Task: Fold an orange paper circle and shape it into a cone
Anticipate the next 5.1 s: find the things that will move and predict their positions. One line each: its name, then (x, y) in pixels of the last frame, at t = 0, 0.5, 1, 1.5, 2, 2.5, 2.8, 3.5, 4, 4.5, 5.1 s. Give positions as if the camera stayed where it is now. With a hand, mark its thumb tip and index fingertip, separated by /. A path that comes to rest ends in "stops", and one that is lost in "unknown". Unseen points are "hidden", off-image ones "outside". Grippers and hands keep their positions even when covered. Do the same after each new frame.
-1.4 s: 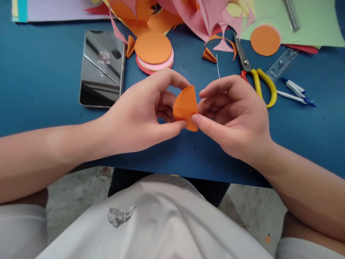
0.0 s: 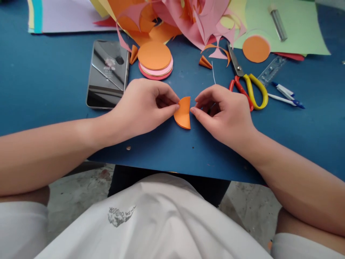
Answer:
orange paper circle: (183, 113) (183, 113) (182, 113) (182, 113) (181, 112) (185, 101) (188, 91) (187, 98) (193, 97) (190, 97) (182, 93)
left hand: (184, 108)/(179, 108) (180, 108)/(179, 109) (178, 112)/(179, 104) (174, 112)/(180, 101) (175, 111)/(179, 103) (188, 117)/(184, 92) (182, 107)/(185, 85) (183, 99)/(186, 95) (181, 86)/(183, 75) (183, 98)/(178, 82) (192, 96)/(179, 84)
right hand: (192, 112)/(195, 109) (192, 109)/(186, 113) (194, 114)/(186, 121) (188, 122)/(181, 100) (178, 119)/(179, 99) (192, 100)/(195, 96) (195, 92)/(201, 87) (199, 97)/(194, 107) (199, 95)/(197, 106) (196, 99)/(197, 111) (184, 110)/(201, 117)

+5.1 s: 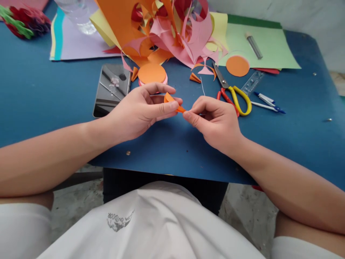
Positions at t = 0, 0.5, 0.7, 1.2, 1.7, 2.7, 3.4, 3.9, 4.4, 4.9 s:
orange paper circle: (174, 104) (179, 107) (176, 108) (177, 114) (178, 116) (178, 116) (177, 114) (181, 121) (183, 117) (187, 115)
left hand: (182, 106)/(172, 97) (180, 111)/(178, 90) (178, 113)/(177, 90) (177, 119)/(178, 99) (185, 128)/(183, 109) (184, 123)/(174, 124) (186, 119)/(185, 106) (188, 121)/(175, 116) (181, 113)/(173, 113) (177, 103)/(178, 108)
right hand: (175, 118)/(192, 123) (186, 102)/(195, 105) (194, 116)/(183, 115) (184, 120)/(178, 121) (181, 123)/(177, 105) (181, 114)/(181, 115) (177, 119)/(183, 123) (178, 118)/(183, 117) (188, 114)/(183, 112) (182, 124)/(178, 114)

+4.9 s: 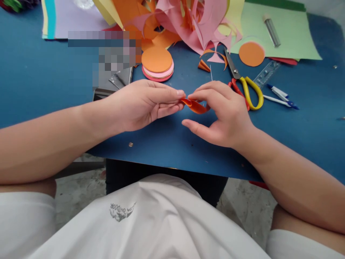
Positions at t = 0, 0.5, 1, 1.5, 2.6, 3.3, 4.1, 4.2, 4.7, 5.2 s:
orange paper circle: (195, 106) (192, 106) (193, 102) (195, 104) (196, 103) (195, 106) (191, 110) (192, 110) (189, 102) (185, 103)
left hand: (184, 92)/(185, 98) (187, 115)/(184, 112) (191, 110)/(189, 98) (190, 104)/(193, 97) (192, 104)/(194, 97) (192, 109)/(196, 98) (188, 111)/(197, 106) (188, 112)/(197, 106) (194, 108)/(186, 100) (194, 118)/(189, 103)
right hand: (189, 115)/(185, 104) (189, 110)/(188, 116) (181, 116)/(188, 107) (180, 117)/(189, 109) (181, 110)/(189, 111) (184, 114)/(193, 119) (190, 106)/(191, 117) (189, 105)/(192, 116) (189, 103)/(195, 114) (191, 108)/(189, 109)

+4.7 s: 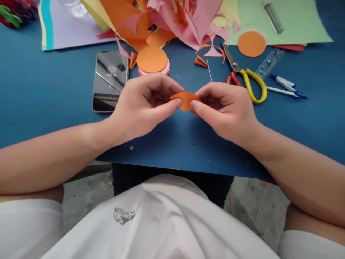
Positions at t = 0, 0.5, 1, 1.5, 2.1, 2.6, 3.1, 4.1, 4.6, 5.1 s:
orange paper circle: (185, 100) (182, 102) (183, 93) (184, 93) (182, 98) (182, 101) (180, 97) (180, 99) (181, 103) (181, 104)
left hand: (191, 106)/(183, 98) (192, 117)/(185, 101) (187, 111)/(182, 88) (184, 105)/(184, 83) (186, 107)/(187, 91) (190, 113)/(190, 98) (187, 116)/(190, 92) (185, 120)/(189, 95) (186, 121)/(191, 100) (187, 122)/(190, 102)
right hand: (185, 102)/(193, 112) (188, 106)/(187, 107) (197, 101)/(186, 99) (195, 102)/(182, 95) (188, 109)/(186, 113) (193, 102)/(180, 102) (196, 102)/(184, 102) (194, 105)/(187, 108) (192, 108)/(185, 111) (192, 109)/(186, 111)

